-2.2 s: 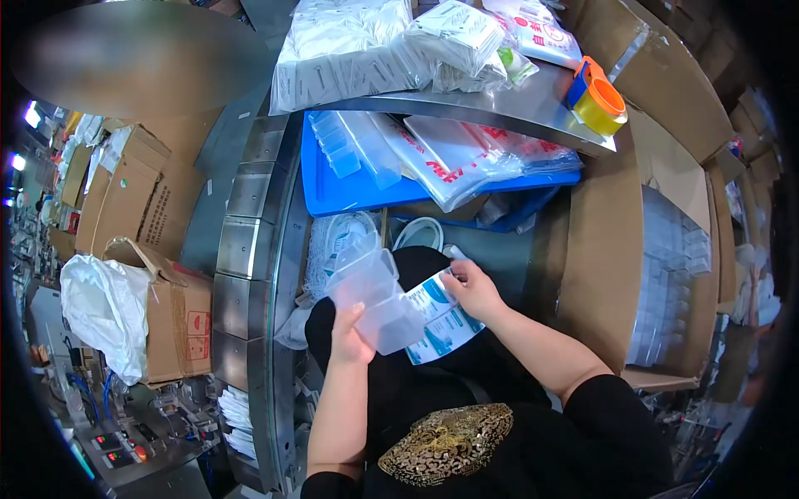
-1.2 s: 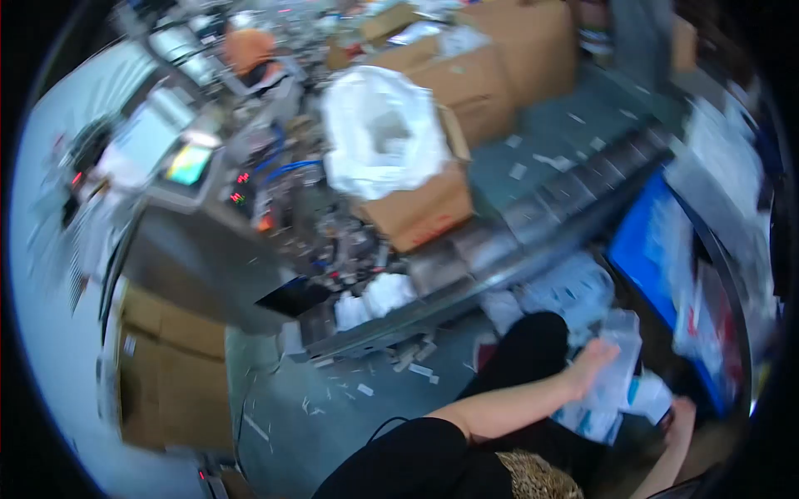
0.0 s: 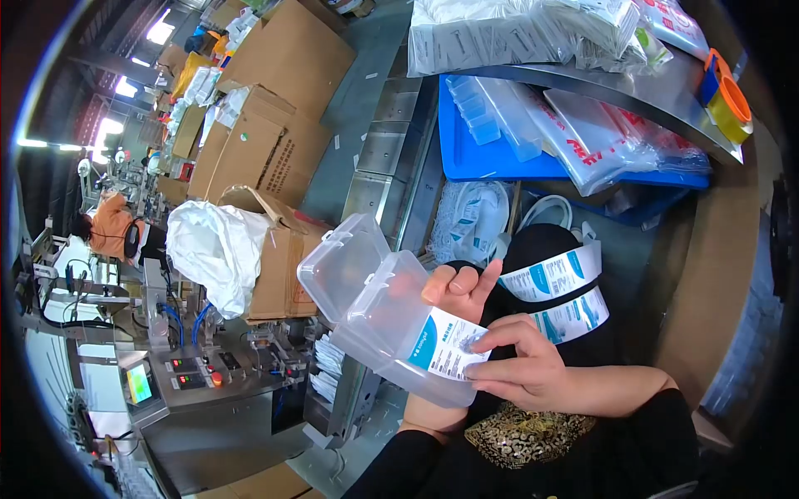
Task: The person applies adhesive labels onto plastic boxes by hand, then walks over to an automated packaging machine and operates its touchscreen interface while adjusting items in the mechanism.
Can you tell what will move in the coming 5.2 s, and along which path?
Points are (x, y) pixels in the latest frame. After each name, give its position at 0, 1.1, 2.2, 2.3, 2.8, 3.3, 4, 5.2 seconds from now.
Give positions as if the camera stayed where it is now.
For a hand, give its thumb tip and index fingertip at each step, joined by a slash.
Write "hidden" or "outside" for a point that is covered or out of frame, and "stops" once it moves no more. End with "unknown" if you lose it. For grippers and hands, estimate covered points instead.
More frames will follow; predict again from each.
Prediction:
clear plastic box with hinged lid: (391, 319) (552, 292) (545, 291) (543, 290) (569, 343) hidden hidden hidden
clear plastic box with hinged lid: hidden hidden hidden hidden (319, 265) (484, 283) (542, 272) (573, 298)
strip of blue and white labels: (553, 289) (582, 278) (582, 270) (582, 270) (582, 270) (567, 300) (562, 322) (574, 283)
blue and white adhesive label: hidden hidden (565, 319) (563, 318) (557, 355) hidden hidden hidden
left hand: (392, 287)/(410, 296) (544, 292)/(540, 273) (535, 288)/(534, 262) (531, 289)/(534, 264) (295, 306)/(319, 257) (442, 268)/(474, 254) (520, 266)/(533, 262) (537, 268)/(572, 256)
right hand: (480, 389)/(471, 374) (586, 305)/(591, 306) (570, 358)/(572, 348) (571, 358)/(576, 341) (579, 376)/(597, 306) (604, 248)/(605, 234) (568, 274)/(582, 271) (633, 233)/(578, 208)

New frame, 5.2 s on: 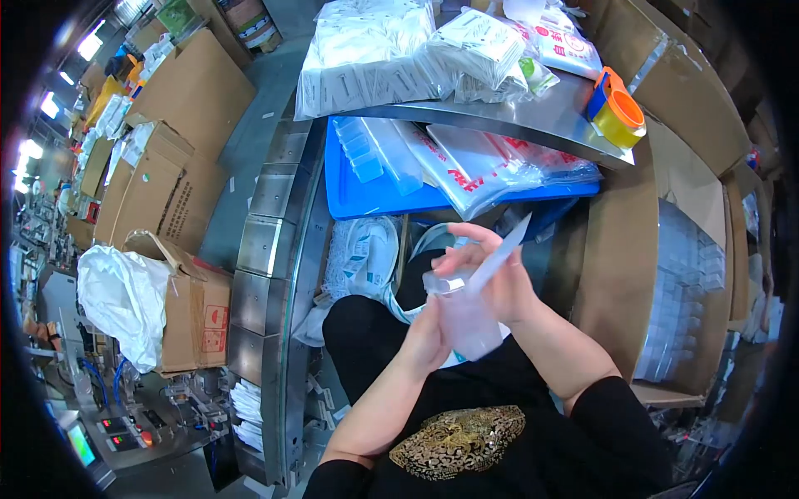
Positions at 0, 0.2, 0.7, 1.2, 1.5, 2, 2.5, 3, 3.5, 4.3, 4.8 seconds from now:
clear plastic box with hinged lid: (463, 314) (440, 322) (378, 318) (378, 327) (415, 318) (437, 317) (436, 319) (449, 311) (445, 313) hidden hidden
strip of blue and white labels: (418, 314) (418, 314) (418, 314) (418, 314) (418, 314) (475, 317) (469, 306) stops
blue and white adhesive label: (498, 256) (415, 297) (407, 326) (400, 336) hidden hidden hidden hidden hidden hidden hidden
blue and white adhesive label: hidden hidden hidden hidden hidden hidden (498, 317) (464, 324) (452, 324) hidden hidden
left hand: (422, 292)/(456, 277) (402, 290)/(424, 261) (312, 326)/(346, 252) (311, 334)/(352, 258) (368, 350)/(367, 283) (431, 335)/(414, 303) (435, 328)/(418, 303) (422, 312)/(421, 292) (419, 324)/(416, 299) (446, 317)/(426, 277) (403, 319)/(414, 299)
right hand: (509, 247)/(454, 232) (464, 273)/(417, 249) (425, 367)/(423, 357) (418, 377)/(412, 366) (419, 383)/(431, 307) (487, 316)/(494, 306) (516, 295)/(516, 298) (487, 354)/(484, 343) (466, 362)/(462, 350) (514, 274)/(500, 233) (438, 381)/(437, 376)

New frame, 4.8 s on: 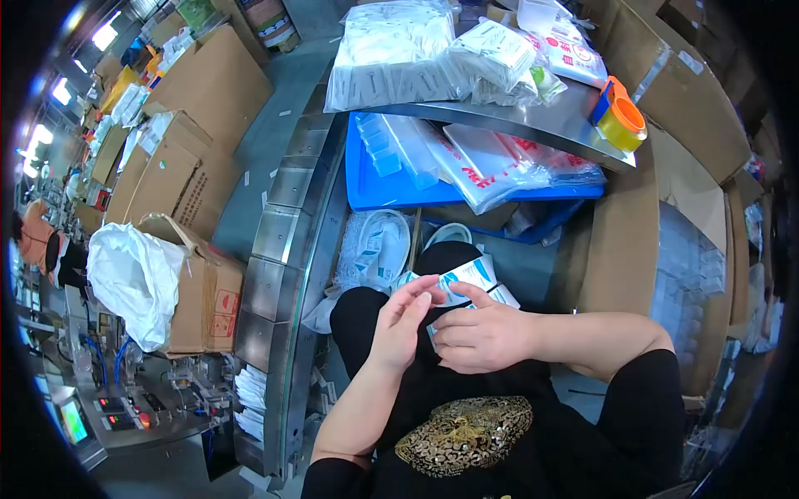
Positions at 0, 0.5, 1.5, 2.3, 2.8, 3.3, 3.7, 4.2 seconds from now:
strip of blue and white labels: (472, 282) (472, 282) (487, 304) hidden hidden hidden hidden hidden
left hand: (421, 294)/(431, 277) (419, 293)/(431, 282) (479, 311)/(475, 283) (395, 219)/(394, 204) (328, 294)/(324, 277) unknown
right hand: (452, 355)/(452, 349) (438, 362)/(448, 355) (505, 305)/(512, 296) (490, 118)/(484, 99) outside unknown

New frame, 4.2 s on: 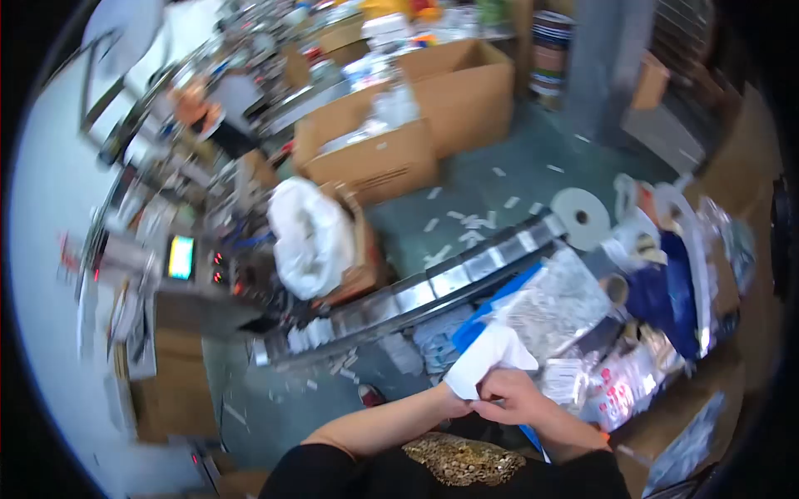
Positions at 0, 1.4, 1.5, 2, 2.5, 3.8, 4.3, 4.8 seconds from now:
white paper tissue: (489, 359) (162, 414) (160, 421) (154, 458) (143, 439) (152, 343) (139, 263) (145, 228)
left hand: (500, 378)/(516, 353) (155, 414)/(162, 412) (153, 423)/(159, 420) (149, 459)/(152, 457) (141, 441)/(142, 439) (154, 358)/(156, 357) (140, 269)/(140, 269) (142, 228)/(147, 228)
right hand: (477, 404)/(486, 401) (168, 434)/(165, 433) (166, 439)/(163, 438) (167, 471)/(166, 470) (146, 449)/(144, 445) (134, 360)/(138, 359) (128, 276)/(131, 275) (130, 235)/(134, 235)

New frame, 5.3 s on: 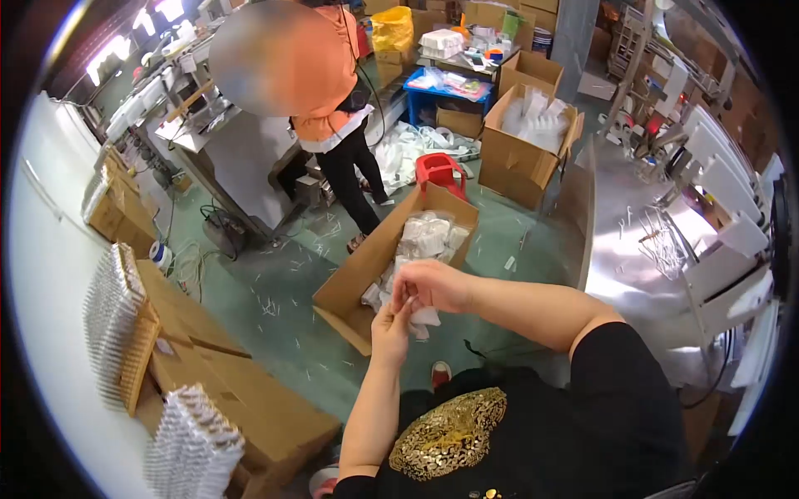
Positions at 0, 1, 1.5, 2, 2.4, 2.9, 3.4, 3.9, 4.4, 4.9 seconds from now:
white paper tissue: (418, 317) (569, 170) (595, 127) (596, 105) (580, 103) hidden hidden hidden hidden hidden
left hand: (411, 303)/(412, 291) (574, 167)/(577, 170) (600, 125)/(610, 130) (598, 104)/(606, 108) (585, 105)/(589, 106) (617, 90)/(621, 92) (648, 88)/(651, 83) stops
right hand: (405, 270)/(405, 291) (544, 192)/(554, 192) (584, 135)/(591, 138) (571, 102)/(578, 106) (581, 94)/(583, 95) (589, 88)/(593, 90) (592, 92)/(596, 91) (611, 97)/(613, 93) stops

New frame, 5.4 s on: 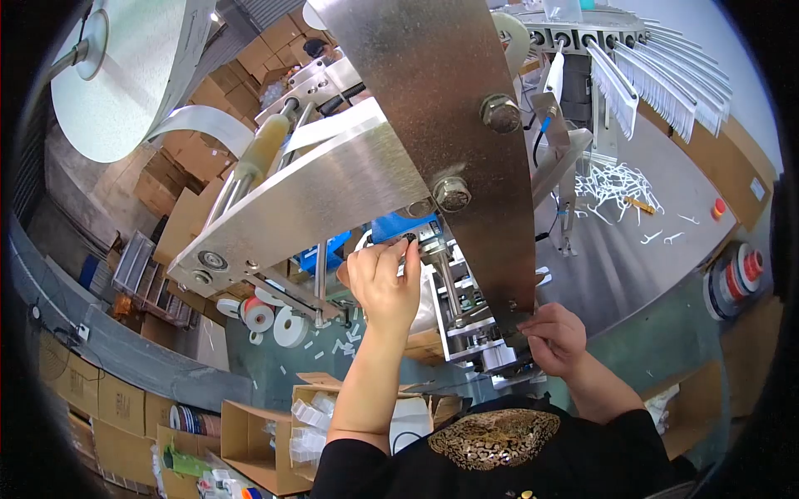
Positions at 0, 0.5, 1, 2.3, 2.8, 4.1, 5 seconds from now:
left hand: (414, 246)/(406, 245) (415, 247)/(407, 244) (415, 251)/(399, 244) (407, 251)/(403, 243) (406, 256)/(397, 250) (696, 340)/(699, 326) unknown

